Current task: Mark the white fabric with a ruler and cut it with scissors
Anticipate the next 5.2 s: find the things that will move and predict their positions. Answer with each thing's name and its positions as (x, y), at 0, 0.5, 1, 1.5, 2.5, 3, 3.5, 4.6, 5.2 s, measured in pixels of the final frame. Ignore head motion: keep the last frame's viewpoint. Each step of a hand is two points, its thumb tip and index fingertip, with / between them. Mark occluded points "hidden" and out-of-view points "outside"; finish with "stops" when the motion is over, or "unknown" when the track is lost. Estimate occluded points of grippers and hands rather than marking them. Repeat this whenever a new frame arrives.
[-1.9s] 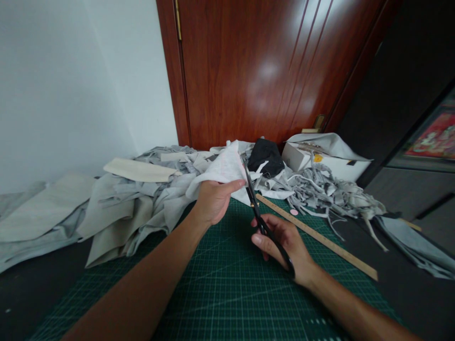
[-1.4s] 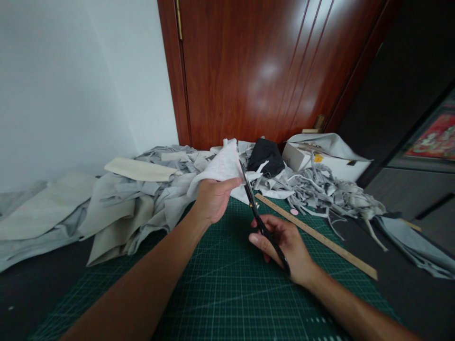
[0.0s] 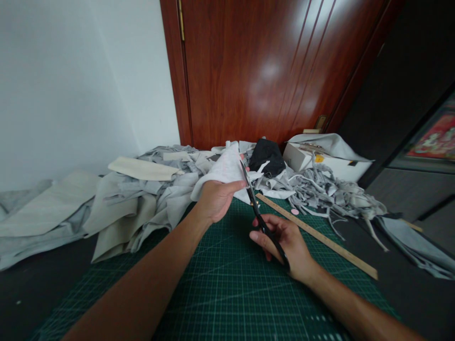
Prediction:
white fabric piece: (226, 170) (223, 169) (226, 172) (232, 174) (233, 176) (232, 176) (233, 176) (240, 189) (236, 192)
left hand: (252, 183)/(244, 153) (244, 174)/(236, 154) (251, 179)/(239, 151) (256, 185)/(251, 162) (257, 187)/(251, 162) (256, 188)/(251, 164) (257, 188)/(253, 167) (222, 207)/(235, 206) (227, 177)/(226, 180)
right hand: (245, 239)/(253, 230) (244, 238)/(252, 229) (246, 239)/(251, 225) (250, 234)/(253, 225) (247, 235)/(254, 227) (247, 230)/(253, 227) (246, 232)/(253, 226) (249, 228)/(256, 225) (249, 236)/(255, 230)

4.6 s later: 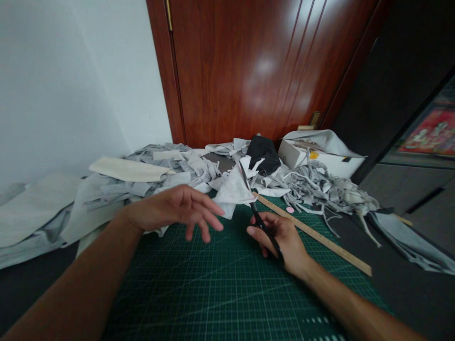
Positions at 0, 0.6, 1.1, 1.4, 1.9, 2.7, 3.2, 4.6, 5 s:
white fabric piece: (233, 189) (229, 193) (232, 202) (237, 197) (233, 194) (225, 193) (221, 196) stops
left hand: (213, 210)/(228, 208) (219, 177)/(219, 180) (222, 203)/(236, 184) (240, 208)/(239, 188) (235, 183)/(231, 176) (235, 178)/(230, 175) (234, 186)/(232, 177) (234, 187)/(231, 179) (227, 183)/(222, 173)
right hand: (243, 231)/(251, 227) (243, 239)/(249, 231) (243, 239)/(249, 231) (244, 235)/(250, 229) (246, 231)/(251, 228) (244, 240)/(251, 230) (247, 247)/(251, 232) (243, 247)/(250, 236) (245, 240)/(252, 232)

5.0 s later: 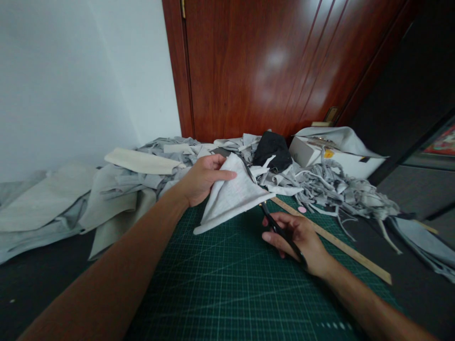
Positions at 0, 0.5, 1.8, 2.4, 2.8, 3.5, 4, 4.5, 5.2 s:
left hand: (241, 178)/(235, 167) (242, 174)/(236, 163) (247, 183)/(241, 168) (250, 188)/(244, 173) (249, 188)/(243, 171) (250, 188)/(243, 171) (250, 189)/(242, 172) (249, 191)/(244, 174) (248, 182)/(243, 172)
right hand: (258, 237)/(263, 229) (257, 240)/(263, 230) (260, 249)/(262, 232) stops

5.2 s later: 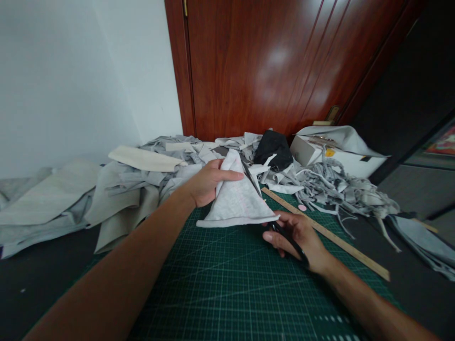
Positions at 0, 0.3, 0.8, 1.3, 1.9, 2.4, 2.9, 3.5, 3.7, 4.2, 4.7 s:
left hand: (249, 179)/(244, 169) (239, 168)/(242, 169) (242, 174)/(242, 168) (247, 180)/(243, 174) (247, 181)/(244, 175) (247, 180)/(244, 176) (245, 180)/(243, 172) (240, 165)/(234, 166) (243, 164)/(235, 161) (236, 159)/(234, 161) (244, 172)/(236, 157)

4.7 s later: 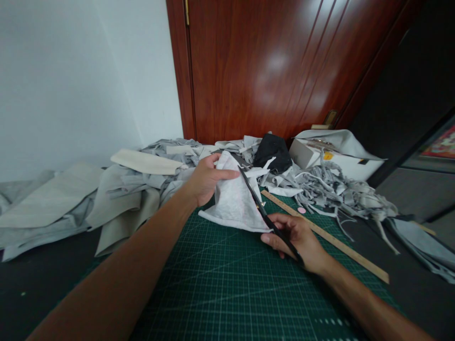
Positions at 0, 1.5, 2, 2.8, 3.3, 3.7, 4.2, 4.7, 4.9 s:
white fabric piece: (234, 197) (233, 205) (233, 204) (233, 201) (234, 209) (235, 210) (234, 210) (236, 201) (235, 196)
left hand: (243, 175)/(236, 160) (245, 186)/(240, 172) (245, 181)/(239, 170) (243, 176)/(240, 175) (243, 184)/(241, 180) (244, 185)/(242, 181) (243, 185)/(241, 181) (238, 171)/(231, 166) (236, 169)/(232, 164)

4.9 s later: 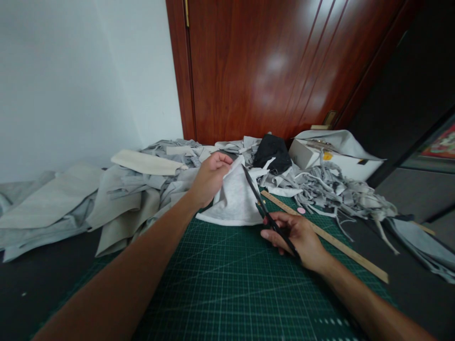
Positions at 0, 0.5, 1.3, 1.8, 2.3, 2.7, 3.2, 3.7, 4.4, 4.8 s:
left hand: (236, 169)/(232, 164) (239, 164)/(235, 170) (245, 179)/(241, 177) (244, 182)/(240, 179) (245, 184)/(242, 180) (243, 171)/(240, 171) (245, 174)/(241, 172) (247, 178)/(244, 178) (248, 183)/(245, 180) (248, 182)/(246, 180)

